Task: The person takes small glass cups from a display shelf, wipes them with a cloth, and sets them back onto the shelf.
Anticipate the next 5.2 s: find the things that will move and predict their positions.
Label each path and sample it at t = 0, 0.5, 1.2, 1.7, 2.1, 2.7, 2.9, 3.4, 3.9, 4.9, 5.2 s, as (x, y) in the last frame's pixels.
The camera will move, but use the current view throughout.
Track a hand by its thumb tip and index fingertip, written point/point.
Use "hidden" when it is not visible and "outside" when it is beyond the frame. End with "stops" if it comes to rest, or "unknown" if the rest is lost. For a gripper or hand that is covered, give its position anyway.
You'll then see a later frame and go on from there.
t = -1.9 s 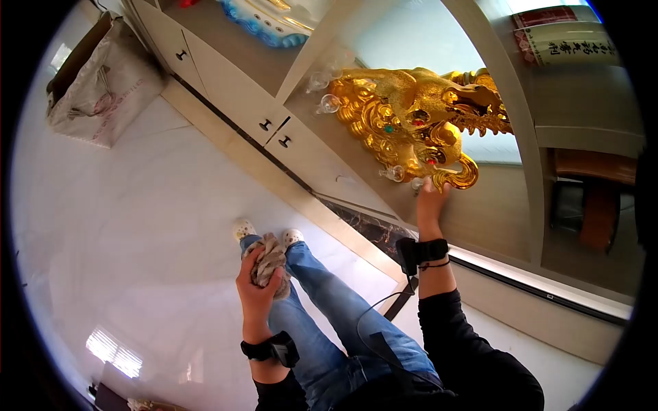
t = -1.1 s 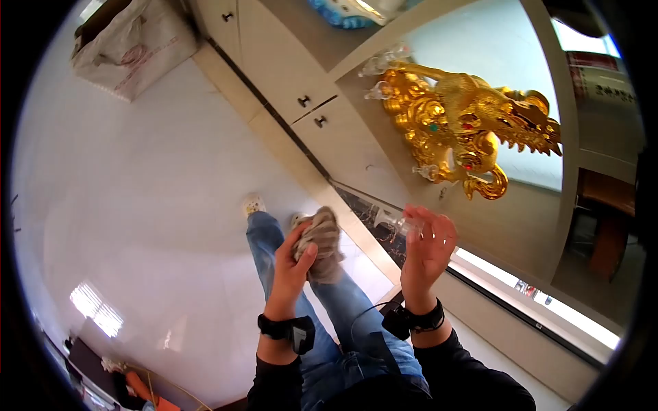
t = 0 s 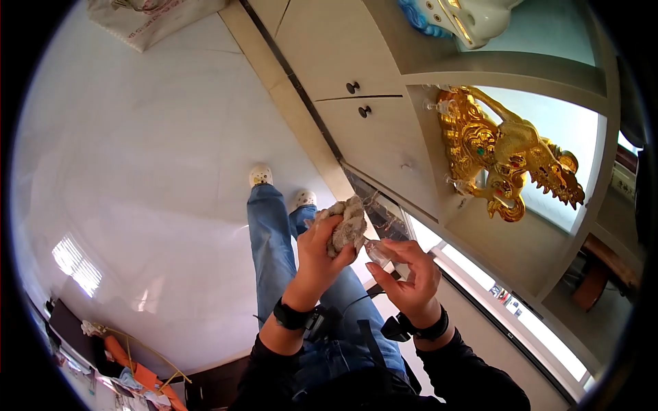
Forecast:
grey-beige striped cloth: (347, 224) (321, 188) (383, 185) (454, 287) hidden hidden hidden hidden (565, 364) hidden hidden
small clear stemmed glass: (381, 255) (351, 217) (419, 193) (479, 312) hidden hidden hidden hidden (563, 381) hidden hidden
left hand: (352, 246)/(341, 217) (326, 204)/(319, 183) (363, 179)/(373, 169) (457, 310)/(454, 274) unknown
right hand: (368, 268)/(391, 246) (337, 217)/(352, 205) (428, 205)/(437, 198) (487, 304)/(496, 307) unknown

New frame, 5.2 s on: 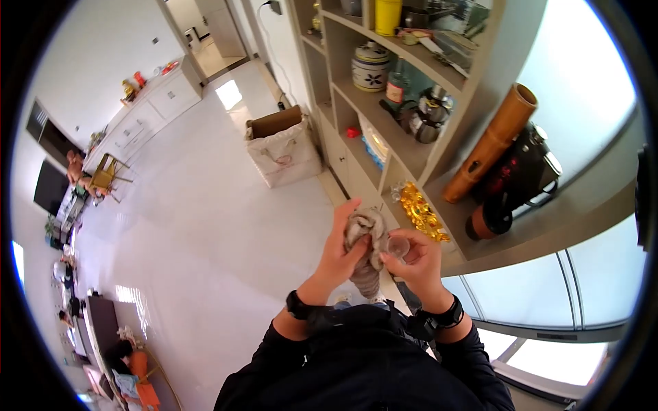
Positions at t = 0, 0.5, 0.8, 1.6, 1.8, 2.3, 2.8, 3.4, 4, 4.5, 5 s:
grey-beige striped cloth: (365, 241) (337, 255) (345, 263) (378, 251) (370, 256) (353, 271) (341, 265) (350, 267) (343, 277) (352, 263) (347, 280)
small clear stemmed glass: (396, 247) (372, 242) (377, 251) (403, 255) (400, 263) (381, 275) (371, 261) (373, 262) (366, 257) (373, 263) (372, 266)
left hand: (363, 240)/(363, 208) (344, 260)/(334, 225) (354, 263)/(354, 240) (380, 276)/(397, 258) (368, 279)/(384, 262) (360, 292)/(366, 277) (349, 268)/(356, 252) (359, 272)/(360, 258) (354, 261)/(352, 247) (357, 274)/(359, 270) (358, 276)/(359, 260)
right hand: (383, 256)/(388, 235) (361, 256)/(363, 229) (366, 267)/(366, 236) (408, 258)/(407, 232) (402, 271)/(403, 251) (382, 280)/(380, 277) (373, 268)/(374, 253) (377, 265)/(377, 263) (377, 263)/(371, 255) (381, 271)/(381, 270) (386, 279)/(380, 270)

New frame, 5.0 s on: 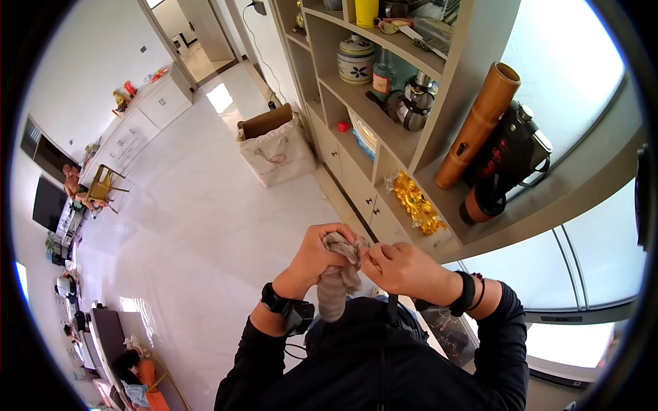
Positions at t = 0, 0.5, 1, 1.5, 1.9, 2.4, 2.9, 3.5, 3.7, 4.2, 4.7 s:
grey-beige striped cloth: (339, 267) (361, 260) (346, 257) (353, 260) (331, 272) (349, 273) (358, 244) (395, 248) (417, 249) (419, 239) (423, 253)
small clear stemmed glass: (363, 252) (376, 251) (369, 249) (378, 258) (376, 280) (376, 258) (405, 240) (419, 238) hidden hidden hidden
left hand: (350, 263)/(349, 247) (358, 269)/(361, 266) (356, 263)/(351, 248) (361, 270)/(360, 260) (360, 303)/(360, 305) (358, 264)/(359, 250) (365, 251)/(358, 228) (391, 258)/(393, 235) (412, 263)/(427, 259) (415, 247)/(420, 236) (431, 258)/(422, 255)
right hand: (378, 264)/(371, 256) (381, 255)/(381, 250) (387, 255)/(379, 248) (373, 274)/(378, 250) (378, 312)/(364, 297) (389, 269)/(384, 256) (395, 254)/(409, 228) (444, 223)/(421, 222) (448, 234)/(421, 228) (448, 235)/(429, 240) (439, 246)/(426, 249)

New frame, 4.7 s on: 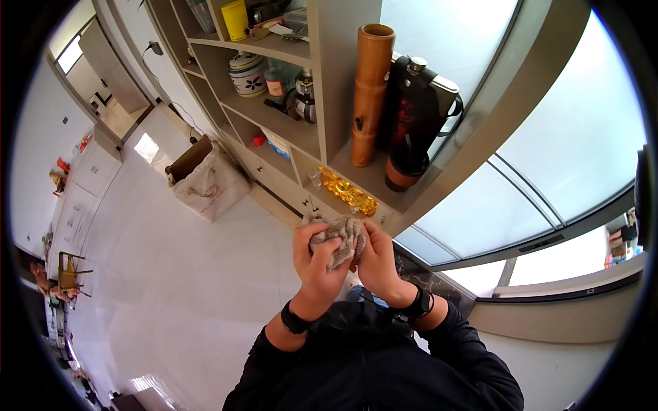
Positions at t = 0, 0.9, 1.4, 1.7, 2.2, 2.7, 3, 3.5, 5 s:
grey-beige striped cloth: (339, 238) (352, 219) (338, 238) (327, 251) (313, 259) (307, 278) (303, 277) (314, 274) (312, 270)
small clear stemmed glass: hidden hidden (346, 225) (337, 245) (327, 260) (364, 231) (381, 218) (393, 213) (379, 212)
left hand: (352, 241)/(336, 242) (361, 213)/(343, 206) (318, 218)/(327, 212) (323, 239)/(327, 237) (316, 253)/(314, 253) (304, 269)/(307, 270) (300, 266)/(302, 268) (314, 267)/(315, 268) (312, 264)/(312, 264)
right hand: (357, 226)/(346, 233) (366, 211)/(362, 219) (348, 220)/(342, 219) (331, 250)/(335, 238) (323, 265)/(322, 252) (364, 233)/(369, 227) (379, 215)/(389, 212) (391, 205)/(406, 202) (374, 213)/(384, 209)

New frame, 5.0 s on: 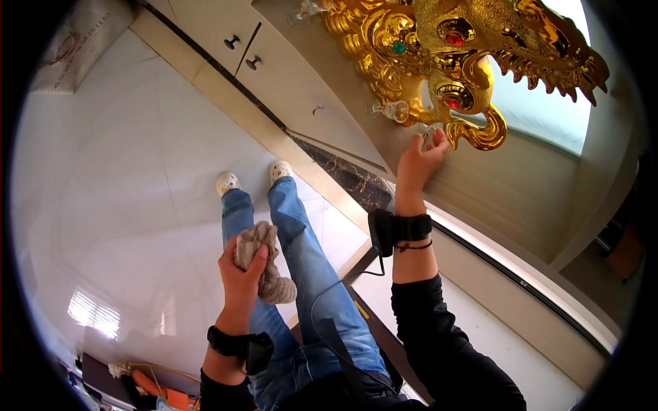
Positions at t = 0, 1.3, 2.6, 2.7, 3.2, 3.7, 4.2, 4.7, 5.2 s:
grey-beige striped cloth: (262, 260) (272, 261) (258, 260) (253, 260) (238, 259) (235, 254) (243, 252) (226, 246) (227, 240)
small clear stemmed glass: (393, 110) (395, 112) (430, 131) stops
small clear stemmed glass: (306, 10) (306, 10) (306, 10) (306, 10) (306, 10) (306, 10) (306, 10) (306, 10) (308, 75)
left hand: (262, 247)/(256, 234) (275, 248)/(270, 239) (260, 246)/(255, 238) (255, 246)/(250, 238) (238, 243)/(235, 234) (237, 238)/(233, 230) (244, 237)/(241, 231) (227, 232)/(225, 223) (203, 217)/(217, 204)
right hand: (421, 133)/(436, 131) (382, 111)/(408, 106) (434, 131)/(437, 136) (436, 134)/(436, 137) (437, 134)/(436, 137) (436, 137)/(436, 140) (368, 191)/(397, 170) (307, 16)/outside (294, 82)/(308, 60)

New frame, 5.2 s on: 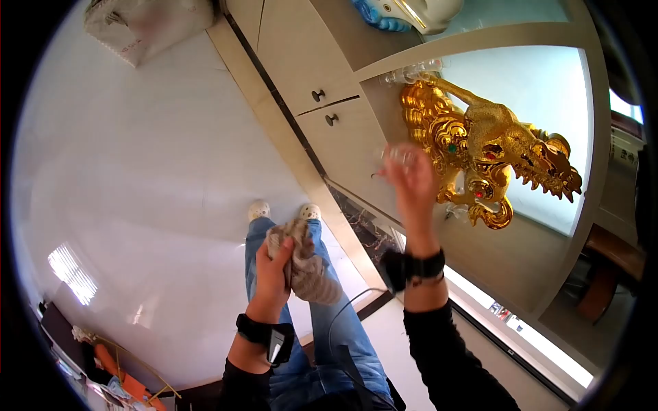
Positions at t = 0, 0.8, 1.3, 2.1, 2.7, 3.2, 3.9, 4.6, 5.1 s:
grey-beige striped cloth: (300, 259) (319, 255) (321, 251) (320, 260) (326, 263) (321, 266) (263, 268) (297, 176) (238, 162)
small clear stemmed glass: (396, 158) (347, 268) (451, 235) (453, 222) (449, 223) (451, 225) (451, 225) hidden hidden
left hand: (287, 237)/(296, 229) (327, 251)/(318, 239) (330, 251)/(315, 237) (329, 262)/(316, 247) (333, 266)/(321, 250) (328, 271)/(315, 254) (270, 270)/(255, 252) (308, 179)/(292, 162) (245, 159)/(233, 149)
right hand: (391, 163)/(400, 149) (337, 276)/(342, 257) (445, 231)/(451, 229) (455, 233)/(461, 224) (454, 231)/(456, 221) (452, 246)/(461, 234) (389, 276)/(398, 292) (398, 78)/(415, 71) (407, 90)/(415, 82)

